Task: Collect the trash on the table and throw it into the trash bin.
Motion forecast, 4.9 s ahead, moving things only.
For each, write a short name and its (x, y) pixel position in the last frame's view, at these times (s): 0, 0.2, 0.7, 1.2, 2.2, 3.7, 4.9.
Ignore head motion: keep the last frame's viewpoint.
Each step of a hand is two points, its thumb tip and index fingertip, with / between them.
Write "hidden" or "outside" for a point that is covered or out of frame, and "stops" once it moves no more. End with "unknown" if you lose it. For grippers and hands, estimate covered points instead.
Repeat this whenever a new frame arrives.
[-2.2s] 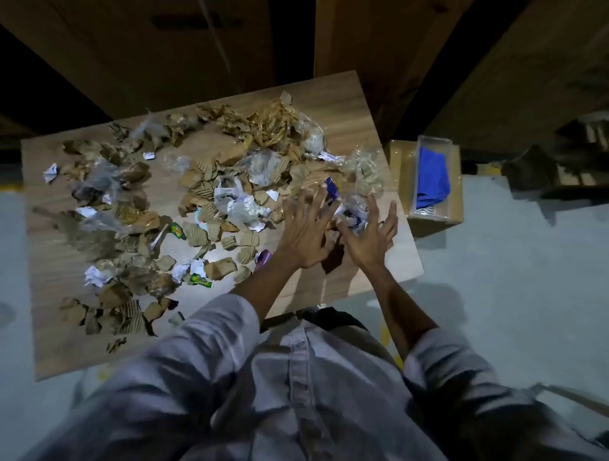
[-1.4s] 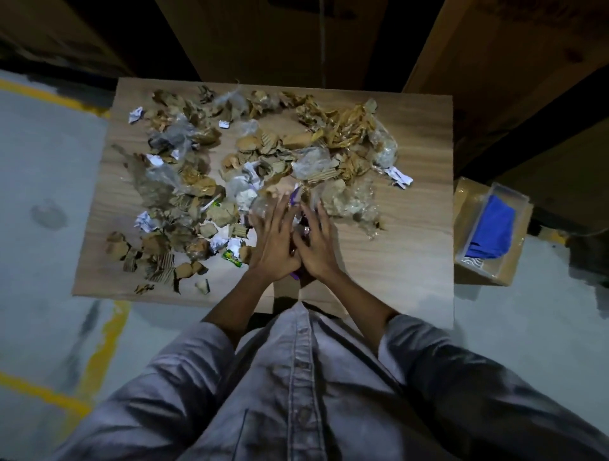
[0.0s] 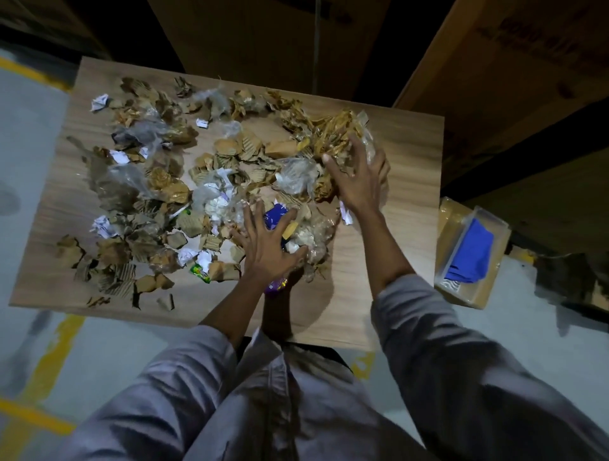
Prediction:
pile of cardboard, paper and plastic scraps: (219, 185) (222, 184) (208, 194) (193, 197) (188, 201) (187, 186) (190, 182)
left hand: (308, 247)/(292, 210) (310, 243)/(292, 208) (304, 243)/(277, 194) (290, 256)/(268, 206) (251, 248)/(220, 239) (175, 230)/(146, 203) (131, 213)/(105, 189)
right hand: (325, 158)/(349, 136) (316, 130)/(339, 114) (288, 189)/(297, 184) (299, 199)/(305, 196) (269, 266)/(271, 265) (201, 264)/(203, 242) (140, 260)/(162, 213)

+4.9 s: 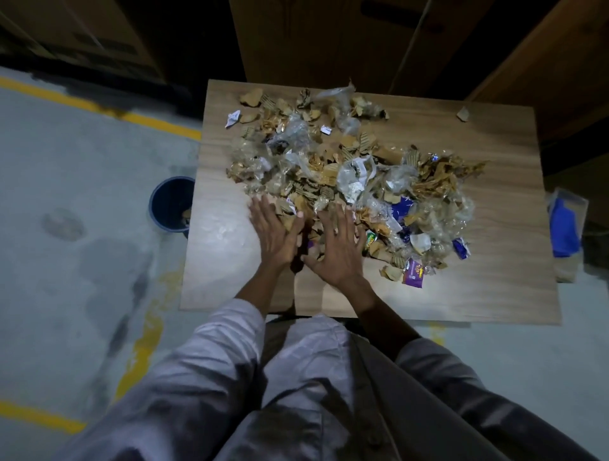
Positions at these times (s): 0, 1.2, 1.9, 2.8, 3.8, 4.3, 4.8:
pile of cardboard, paper and plastic scraps: (352, 181) (362, 176) (359, 173) (374, 185) (364, 192) (389, 193) (395, 197)
left hand: (301, 212)/(263, 195) (299, 157)/(277, 136) (296, 129)/(288, 119) (349, 186)/(347, 176) (315, 108)/(306, 99) (358, 141)/(354, 130) (352, 99)/(343, 91)
right hand: (305, 256)/(323, 211) (326, 185)/(348, 160) (292, 156)/(295, 128) (348, 191)/(352, 183) (308, 117)/(313, 106) (347, 150)/(344, 145) (380, 131)/(389, 109)

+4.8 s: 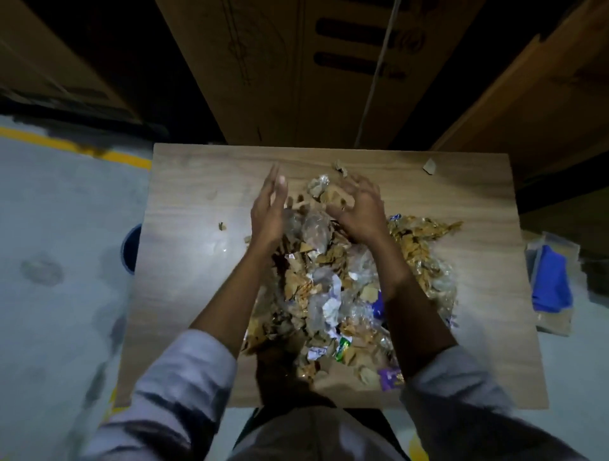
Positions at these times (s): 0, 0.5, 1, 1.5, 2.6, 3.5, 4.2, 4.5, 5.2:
pile of cardboard, paper and plastic scraps: (343, 280) (333, 287) (332, 276) (328, 283) (320, 286) (304, 263) (308, 266) (337, 265) (337, 265)
handful of clear plastic and wrappers: hidden hidden hidden hidden hidden (367, 274) (372, 265) (365, 255) (220, 257)
left hand: (284, 179)/(280, 165) (337, 180)/(335, 182) (338, 274)/(331, 253) (401, 241)/(392, 216) (416, 254)/(405, 238) (404, 310)/(382, 283) (389, 329)/(387, 301) (382, 353)/(377, 303) (162, 398)/(176, 332)
right hand: (324, 205)/(335, 177) (317, 204)/(324, 187) (309, 278)/(321, 247) (392, 244)/(396, 220) (398, 276)/(391, 249) (380, 307)/(385, 295) (370, 314)/(379, 302) (362, 328)/(380, 301) (190, 361)/(199, 314)

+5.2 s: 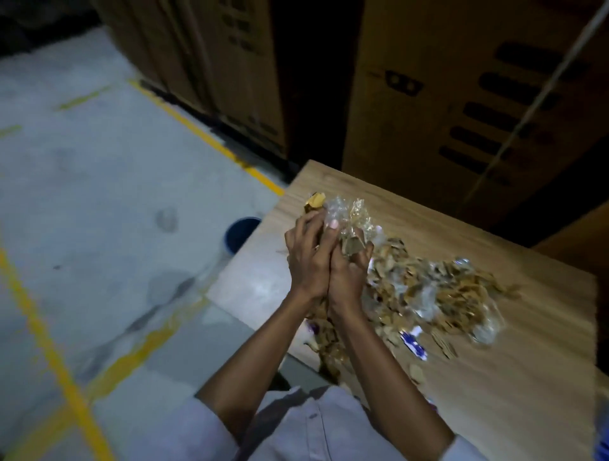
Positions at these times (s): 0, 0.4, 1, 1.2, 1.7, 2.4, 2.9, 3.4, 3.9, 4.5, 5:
pile of cardboard, paper and plastic scraps: (419, 295) (419, 295) (419, 295) (419, 295) (419, 295) (419, 295) (419, 295) (419, 295) (387, 330) (411, 291) (411, 292)
handful of clear plastic and wrappers: (341, 223) (259, 190) (241, 202) (249, 228) (254, 242) stops
left hand: (332, 223)/(335, 215) (232, 175)/(240, 174) (220, 172)/(228, 180) (233, 202)/(238, 208) (233, 217)/(240, 220) (235, 214)/(241, 222) (220, 194)/(228, 204) (255, 228)/(269, 236) (348, 336)/(328, 303) (380, 327)/(349, 322) (334, 293)/(306, 281)
right hand: (329, 238)/(335, 227) (238, 190)/(247, 184) (220, 180)/(226, 177) (233, 206)/(240, 213) (247, 213)/(255, 223) (254, 220)/(254, 227) (243, 198)/(240, 201) (281, 222)/(277, 221) (405, 356)/(410, 350) (383, 358)/(414, 346) (373, 359)/(410, 318)

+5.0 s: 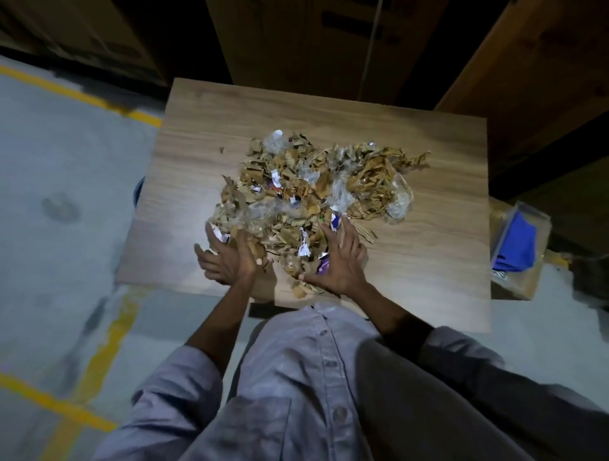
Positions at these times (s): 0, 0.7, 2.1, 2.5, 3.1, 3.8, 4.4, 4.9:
pile of cardboard, paper and plastic scraps: (309, 200) (310, 190) (330, 184) stops
handful of cardboard scraps and plastic: hidden (270, 213) (154, 204) (117, 154) (7, 47) outside (108, 169) (150, 193)
left hand: (242, 228)/(210, 227) (263, 215)/(248, 213) (126, 199)/(165, 205) (78, 157)/(128, 164) outside/(35, 65) outside (91, 164)/(116, 169) (134, 188)/(152, 189)
right hand: (298, 274)/(323, 223) (262, 238)/(291, 197) (134, 220)/(175, 205) (108, 173)/(152, 163) outside/(49, 60) outside/(12, 102) (102, 180)/(117, 168) (141, 196)/(160, 191)

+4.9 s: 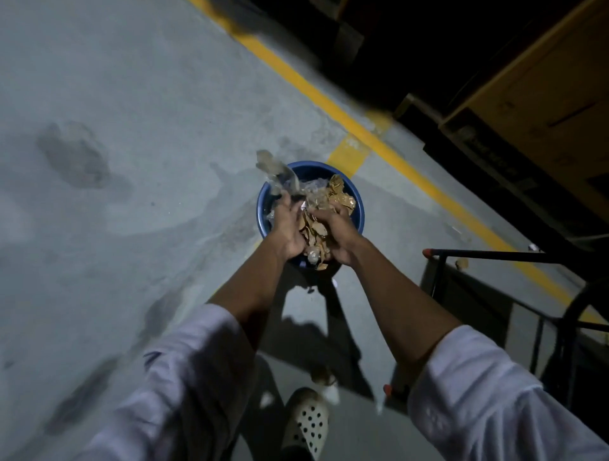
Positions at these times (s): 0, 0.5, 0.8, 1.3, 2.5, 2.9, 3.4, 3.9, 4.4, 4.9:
left hand: (289, 190)/(315, 200) (257, 180)/(284, 195) (219, 147)/(268, 176) unknown
right hand: (304, 213)/(322, 207) (363, 204)/(351, 212) (426, 207)/(382, 222) unknown

